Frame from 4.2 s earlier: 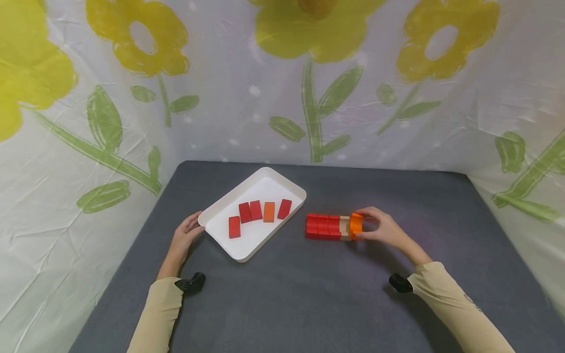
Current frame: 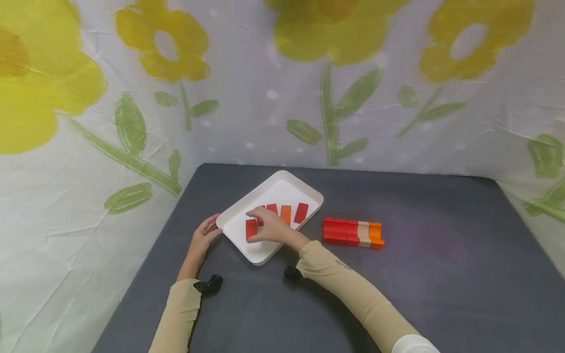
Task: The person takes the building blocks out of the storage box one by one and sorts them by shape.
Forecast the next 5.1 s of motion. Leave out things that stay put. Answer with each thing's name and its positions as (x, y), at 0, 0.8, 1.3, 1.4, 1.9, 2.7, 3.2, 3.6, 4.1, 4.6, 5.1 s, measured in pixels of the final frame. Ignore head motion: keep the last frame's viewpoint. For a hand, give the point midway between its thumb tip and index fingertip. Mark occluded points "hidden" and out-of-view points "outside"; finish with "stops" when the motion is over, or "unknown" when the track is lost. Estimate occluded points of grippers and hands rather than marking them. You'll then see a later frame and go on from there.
red rectangular block: (260, 210) (261, 216) (261, 215) (261, 215) (265, 210) (316, 240) (328, 264) (328, 270) (330, 275) (329, 274) (327, 283)
right hand: (243, 225) (257, 216) (256, 214) (256, 213) (260, 209) (312, 239) (324, 263) (323, 269) (324, 274) (323, 274) (303, 252)

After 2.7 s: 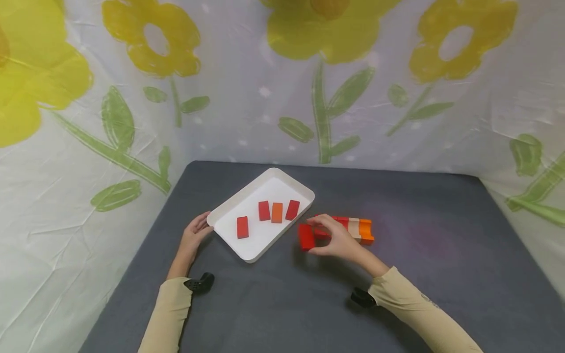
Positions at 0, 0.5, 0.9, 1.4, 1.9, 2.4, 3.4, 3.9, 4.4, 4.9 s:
red rectangular block: (306, 237) (318, 260) (318, 267) (320, 271) (319, 271) (318, 276) stops
right hand: (303, 236) (314, 260) (313, 266) (314, 270) (313, 271) (294, 249) (236, 229) stops

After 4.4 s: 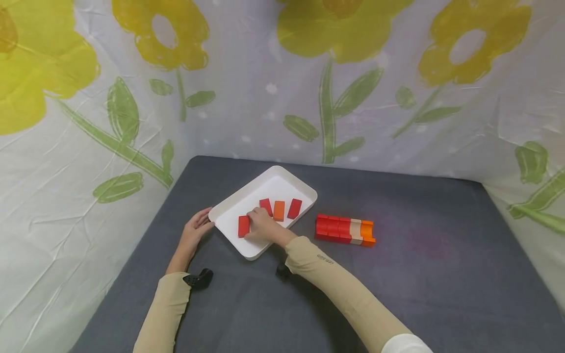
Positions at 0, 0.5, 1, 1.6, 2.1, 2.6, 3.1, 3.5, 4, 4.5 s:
red rectangular block: (244, 226) (243, 223) (262, 217) (309, 228) (332, 262) (333, 274) stops
right hand: (241, 226) (241, 223) (261, 217) (306, 228) (329, 262) (330, 273) (329, 273) (331, 254) (313, 194) (287, 200)

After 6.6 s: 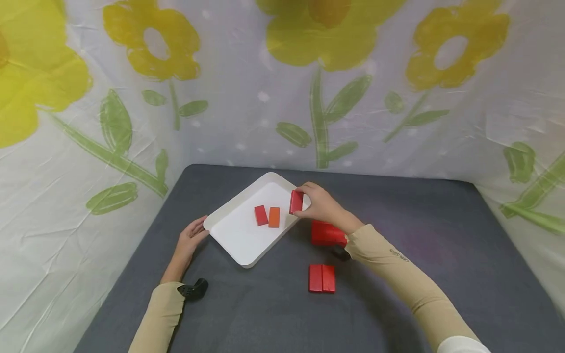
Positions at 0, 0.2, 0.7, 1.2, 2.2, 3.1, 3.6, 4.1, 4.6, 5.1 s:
red rectangular block: (296, 202) (303, 207) (325, 239) (341, 266) (342, 279) stops
right hand: (290, 202) (298, 208) (318, 239) (333, 265) (333, 277) (286, 222) (255, 218) (258, 216) stops

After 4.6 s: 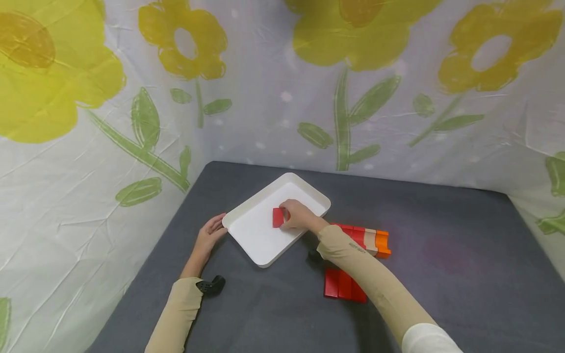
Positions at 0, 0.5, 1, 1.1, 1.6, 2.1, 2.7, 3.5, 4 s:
red rectangular block: (277, 217) (279, 214) (298, 217) (307, 221) (354, 258) (377, 288) (375, 288) (378, 294) (378, 294)
right hand: (276, 217) (278, 214) (296, 218) (304, 222) (349, 259) (370, 287) (368, 287) (366, 278) (328, 233)

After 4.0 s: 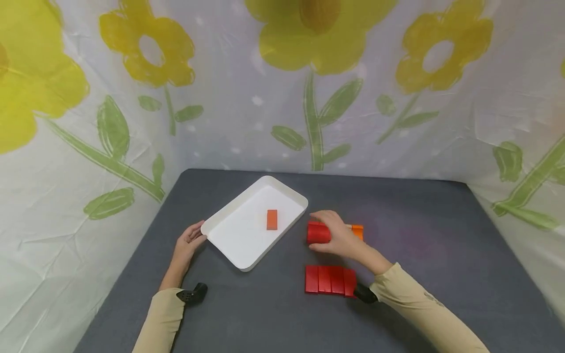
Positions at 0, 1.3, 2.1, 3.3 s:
orange rectangular block: (272, 220) (271, 220) (326, 238) hidden
right hand: (304, 230) (269, 221) (323, 238) unknown

